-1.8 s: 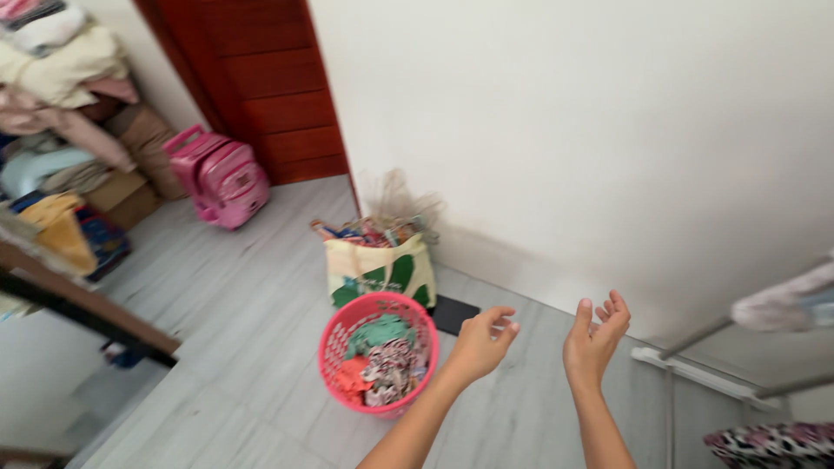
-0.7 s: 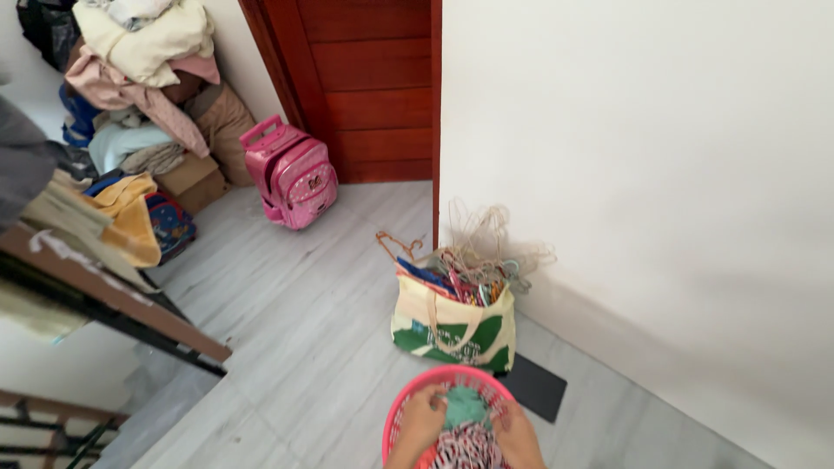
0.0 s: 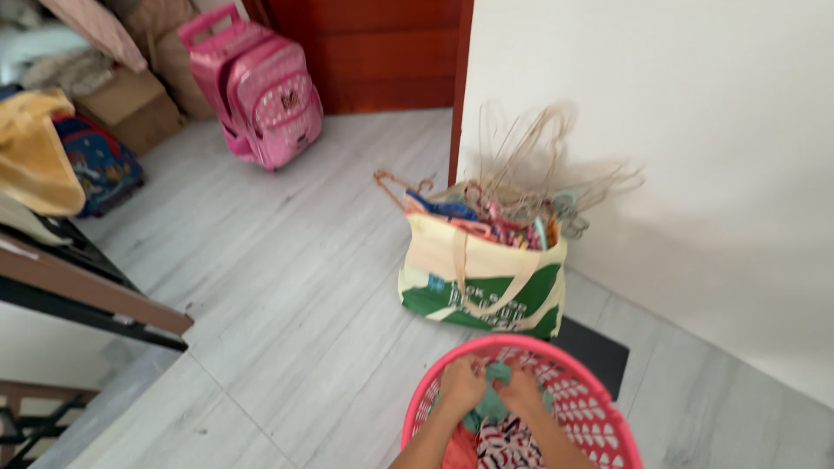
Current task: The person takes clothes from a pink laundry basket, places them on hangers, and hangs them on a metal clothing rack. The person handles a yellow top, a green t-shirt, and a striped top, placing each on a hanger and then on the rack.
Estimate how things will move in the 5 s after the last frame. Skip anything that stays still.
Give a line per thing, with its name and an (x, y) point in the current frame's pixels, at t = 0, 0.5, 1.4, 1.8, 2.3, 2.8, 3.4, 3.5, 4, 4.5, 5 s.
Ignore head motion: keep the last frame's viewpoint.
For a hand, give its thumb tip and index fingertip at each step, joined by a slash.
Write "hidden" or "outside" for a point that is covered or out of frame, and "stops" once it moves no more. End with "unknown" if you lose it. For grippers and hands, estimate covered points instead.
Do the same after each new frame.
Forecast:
mint green t-shirt: (493, 395) (498, 378) (490, 373) (525, 393) (540, 412) (524, 406) (558, 447) (545, 442) outside outside outside
left hand: (481, 368)/(479, 366) (483, 375)/(483, 370) (494, 400)/(460, 343) (510, 377)/(495, 344) (568, 355)/(562, 317) (512, 339)/(502, 292) (544, 350)/(540, 331) (578, 325)/(575, 311) (570, 409)/(627, 360) outside/(588, 341) (531, 348)/(532, 356)
right hand: (492, 381)/(507, 358) (499, 386)/(504, 374) (510, 354)/(513, 362) (548, 341)/(566, 339) (570, 405)/(560, 353) (631, 357)/(590, 338) (722, 354)/(665, 347) (708, 343)/(671, 329) (603, 395)/(590, 354) outside/(804, 350) outside

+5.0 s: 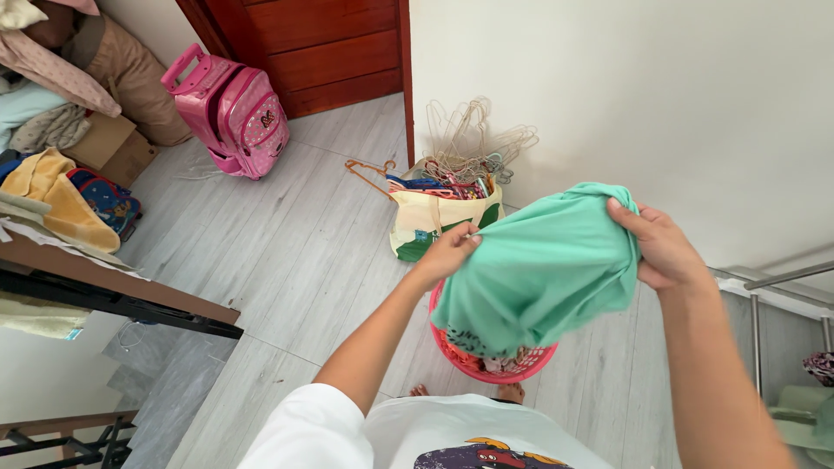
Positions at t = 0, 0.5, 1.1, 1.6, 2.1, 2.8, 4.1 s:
mint green t-shirt: (541, 271) (515, 240) (510, 260) (535, 282) (471, 263) (536, 285) (526, 318)
left hand: (479, 238)/(481, 243) (539, 271)/(526, 264) (502, 279)/(455, 215) (488, 259)/(489, 253) (525, 273)/(525, 251) (553, 295)/(565, 261) (536, 270)/(542, 259)
right hand: (616, 201)/(598, 209) (576, 183)/(542, 186) (547, 203)/(516, 218) (597, 227)/(593, 228) (509, 280)/(501, 278) (514, 236)/(505, 232) (496, 255)/(492, 238)

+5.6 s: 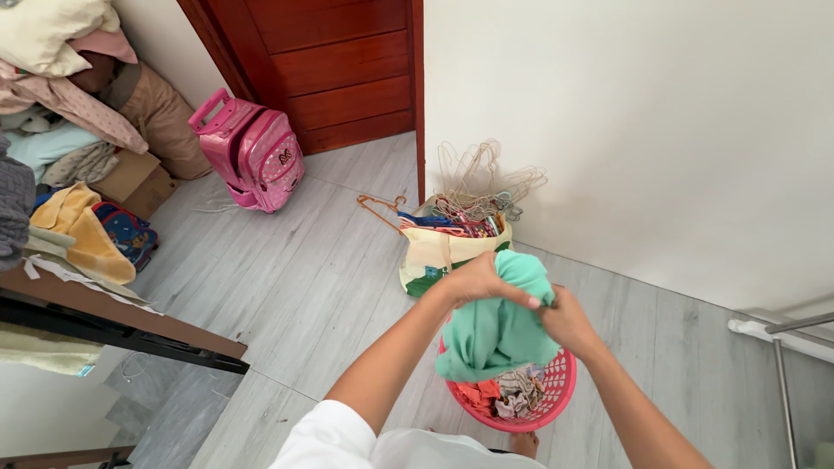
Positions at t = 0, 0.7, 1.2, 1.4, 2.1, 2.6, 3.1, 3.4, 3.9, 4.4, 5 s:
mint green t-shirt: (499, 323) (541, 323) (495, 312) (528, 322) (546, 372) (521, 297) (460, 311) (492, 315) (478, 320) (476, 314) (461, 259)
left hand: (531, 307)/(534, 284) (474, 292)/(470, 296) (600, 317)/(598, 291) (649, 373)/(636, 333) (595, 309)/(593, 314) (456, 256)/(470, 263) (480, 247)/(497, 259) (465, 239)/(494, 247) (454, 318)/(427, 311) (452, 275)/(456, 266) (365, 197)/(361, 186)
right hand: (528, 301)/(523, 286) (618, 265)/(598, 263) (542, 333)/(540, 317) (530, 333)/(523, 321) (529, 327)/(514, 316) (641, 322)/(622, 318) (554, 330)/(541, 342) (498, 322)/(474, 335) (508, 276)/(503, 262) (508, 276)/(502, 275) (545, 193)/(523, 179)

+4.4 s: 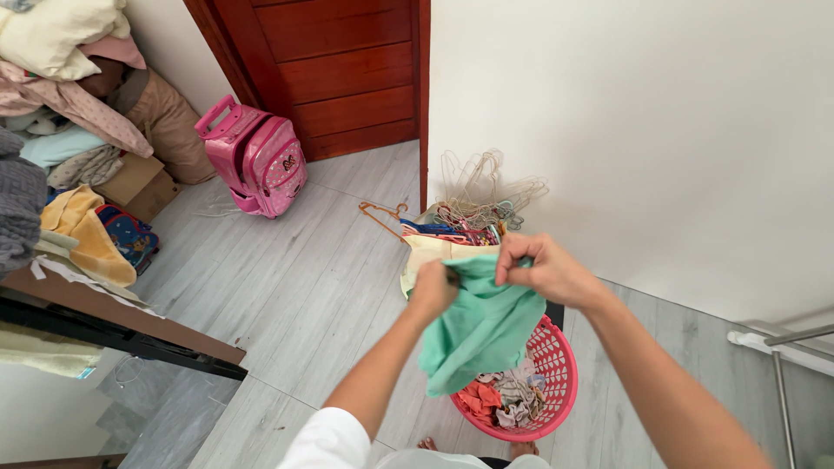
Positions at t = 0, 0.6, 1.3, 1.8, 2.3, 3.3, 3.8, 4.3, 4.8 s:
mint green t-shirt: (480, 322) (465, 266) (426, 260) (407, 277) (394, 225) (386, 185) (377, 197) (364, 201) (349, 210)
blue plastic hanger: (431, 228) (431, 228) (431, 228) (431, 228) (431, 228) (431, 228) (434, 217) (443, 140) (423, 167)
left hand: (455, 283)/(459, 273) (370, 205)/(365, 194) (380, 229)/(377, 221) (359, 254)/(366, 239) (360, 206)/(367, 199) (369, 186)/(375, 179) (376, 187)/(378, 180) (361, 172)/(363, 165) (354, 164)/(361, 152)
right hand: (512, 283)/(506, 282) (548, 201)/(526, 187) (475, 245)/(467, 209) (456, 268)/(436, 250) (434, 252)/(426, 251) (451, 248)/(456, 240) (444, 227)/(453, 226) (469, 163)/(472, 170) (421, 192)/(422, 213)

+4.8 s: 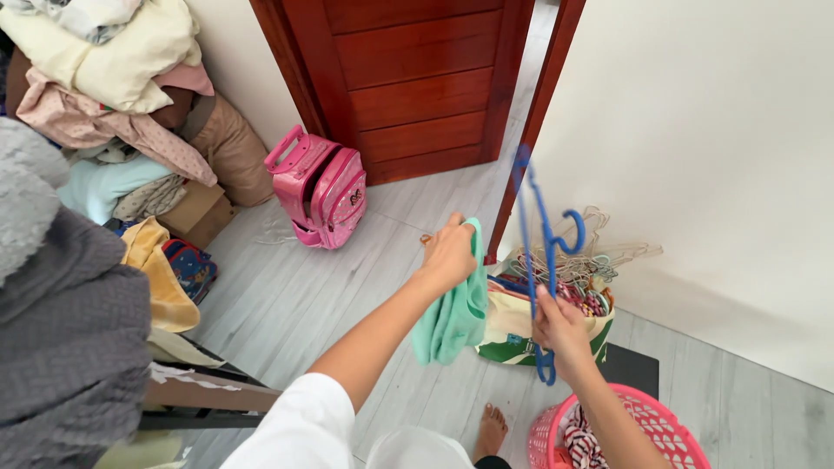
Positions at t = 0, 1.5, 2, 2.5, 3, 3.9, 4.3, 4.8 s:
mint green t-shirt: (455, 310) (536, 322) (629, 294) (615, 334) (610, 375) (632, 352) (663, 365) (581, 300)
blue plastic hanger: (543, 261) (559, 346) (671, 295) (659, 292) (636, 314) (731, 293) (726, 289) (647, 216)
left hand: (461, 254)/(469, 239) (490, 308)/(526, 294) (570, 400)/(590, 398) (589, 423)/(627, 426) (538, 314)/(543, 303) (451, 236)/(447, 227) (605, 261)/(597, 248) (531, 205)/(522, 194)
right hand: (540, 290)/(539, 313) (577, 317)/(574, 319) (692, 262)/(687, 258) (679, 255)/(676, 243) (637, 296)/(639, 287) (738, 281)/(737, 269) (725, 272)/(716, 262) (752, 318)/(742, 298)

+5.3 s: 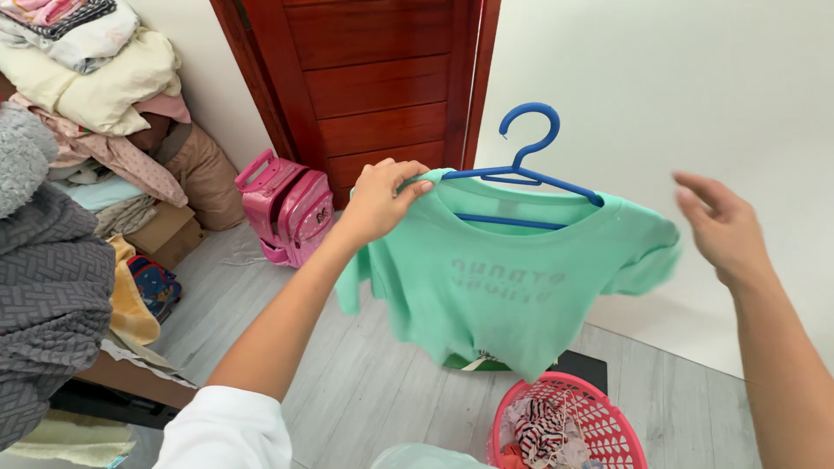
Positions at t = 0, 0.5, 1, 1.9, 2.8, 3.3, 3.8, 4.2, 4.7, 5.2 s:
mint green t-shirt: (502, 271) (500, 274) (521, 275) (597, 342) outside outside outside outside hidden hidden
blue plastic hanger: (515, 190) (520, 195) (541, 196) (651, 272) outside hidden hidden hidden hidden hidden
left hand: (431, 183)/(431, 179) (434, 190)/(434, 181) (439, 193)/(436, 183) (558, 238)/(561, 227) outside outside unknown
right hand: (680, 197)/(674, 185) (643, 184)/(626, 177) (654, 231)/(651, 224) (766, 341)/(764, 318) outside unknown

